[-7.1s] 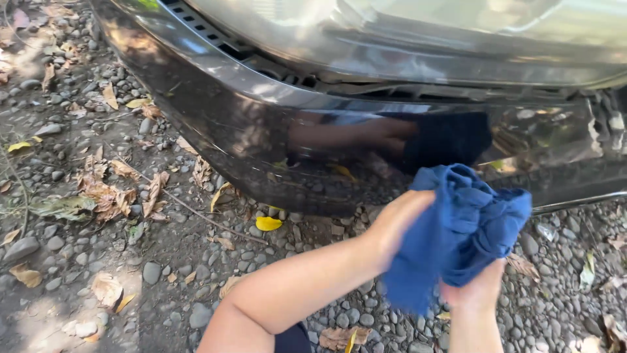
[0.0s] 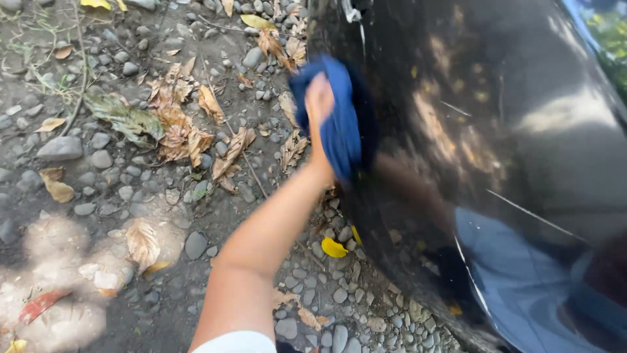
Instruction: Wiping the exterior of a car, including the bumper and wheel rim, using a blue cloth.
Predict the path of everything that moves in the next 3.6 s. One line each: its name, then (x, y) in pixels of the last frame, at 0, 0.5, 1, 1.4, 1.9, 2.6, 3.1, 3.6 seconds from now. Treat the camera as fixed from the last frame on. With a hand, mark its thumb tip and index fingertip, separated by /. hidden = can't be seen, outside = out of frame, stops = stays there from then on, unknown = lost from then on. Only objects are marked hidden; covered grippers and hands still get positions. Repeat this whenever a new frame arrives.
blue cloth: (338, 118) (317, 161) outside outside outside outside outside outside
left hand: (335, 100)/(330, 82) (353, 132)/(351, 117) (474, 350)/(473, 333) outside outside outside outside outside

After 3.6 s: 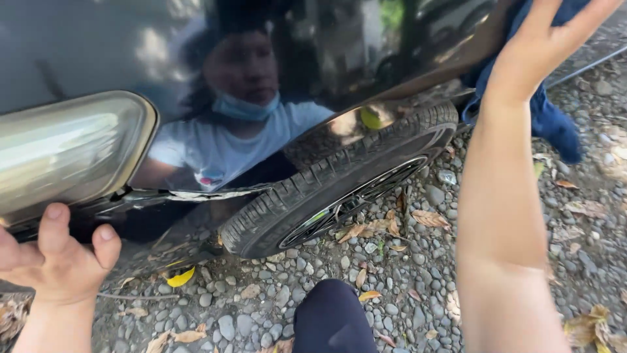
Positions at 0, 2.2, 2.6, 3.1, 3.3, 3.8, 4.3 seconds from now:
blue cloth: (544, 103) (457, 74) (384, 245) (363, 245) (359, 243) (351, 226) (385, 204)
left hand: (104, 230)/(52, 202) (247, 280)/(246, 268) (355, 267)/(352, 246) (373, 265)/(363, 247) (347, 267)/(343, 242) (283, 257)/(264, 241) (277, 246)/(257, 236)
right hand: outside (468, 73)/(512, 41) (418, 202)/(418, 204) (372, 250)/(357, 213) (371, 231)/(368, 202) (341, 228)/(340, 200) (374, 208)/(375, 196)

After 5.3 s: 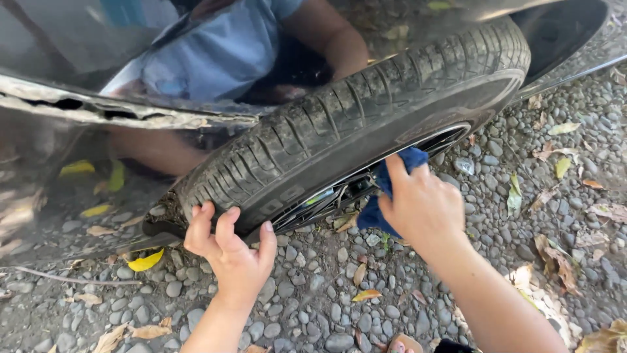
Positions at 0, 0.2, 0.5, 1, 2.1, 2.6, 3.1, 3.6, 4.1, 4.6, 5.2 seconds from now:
blue cloth: (390, 186) (404, 178) (372, 211) (366, 220) (358, 212) (415, 156) (429, 147) (415, 159) (409, 179) (416, 210) (430, 154)
left hand: (263, 222)/(237, 213) (263, 222)/(237, 213) (266, 223)/(239, 213) (270, 222)/(241, 212) (274, 224)/(234, 216) (281, 218)/(234, 215) stops
right hand: (387, 196)/(395, 158) (387, 195)/(394, 158) (364, 202)/(369, 173) (358, 209)/(369, 166) (350, 215)/(359, 167) (415, 172)/(428, 150) (425, 161)/(431, 148) (425, 165)/(429, 155) (410, 185)/(414, 156) (420, 194)/(411, 165) (421, 171)/(428, 158)

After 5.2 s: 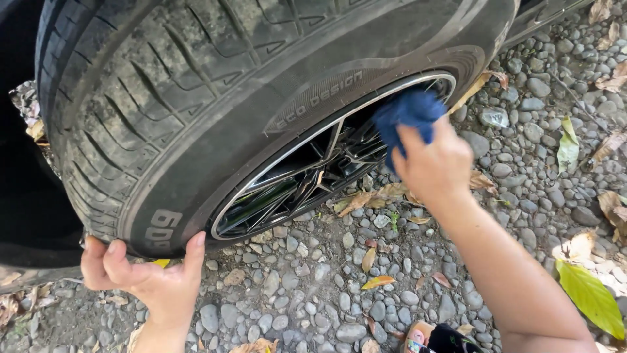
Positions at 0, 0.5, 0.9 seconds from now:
blue cloth: (407, 120) (394, 133) (370, 164)
right hand: (398, 142)/(404, 124) (376, 158)/(383, 135) (377, 176)/(379, 168)

